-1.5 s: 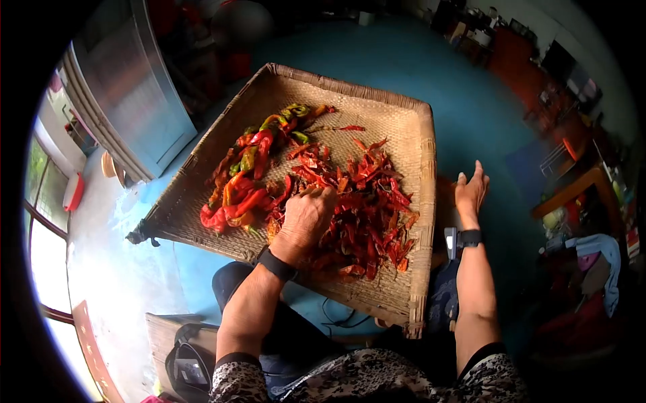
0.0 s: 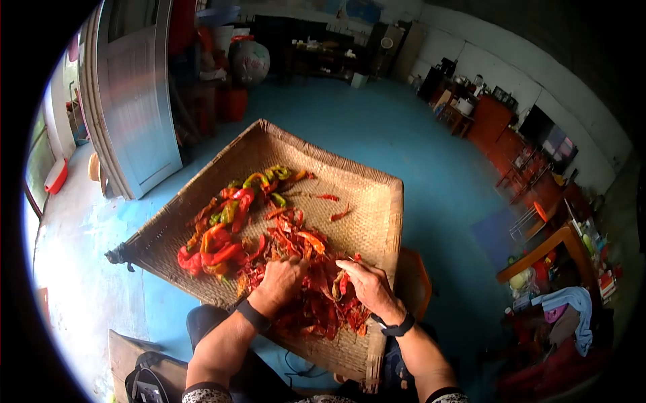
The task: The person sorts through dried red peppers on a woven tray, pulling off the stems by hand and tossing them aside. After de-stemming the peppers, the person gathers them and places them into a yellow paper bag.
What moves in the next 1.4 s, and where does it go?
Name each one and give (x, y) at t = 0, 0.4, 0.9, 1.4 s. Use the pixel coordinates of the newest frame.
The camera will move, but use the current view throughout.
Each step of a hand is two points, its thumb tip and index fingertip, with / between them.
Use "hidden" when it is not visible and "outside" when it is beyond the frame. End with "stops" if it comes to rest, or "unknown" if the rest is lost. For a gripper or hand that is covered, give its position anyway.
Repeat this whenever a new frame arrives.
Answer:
dried red pepper: (343, 282) (378, 252) hidden hidden
left hand: (296, 271)/(299, 266) (305, 271)/(303, 264) (317, 270)/(314, 264) (316, 277)/(315, 272)
right hand: (350, 270)/(341, 259) (404, 239)/(402, 231) (370, 258)/(371, 243) (356, 275)/(353, 271)

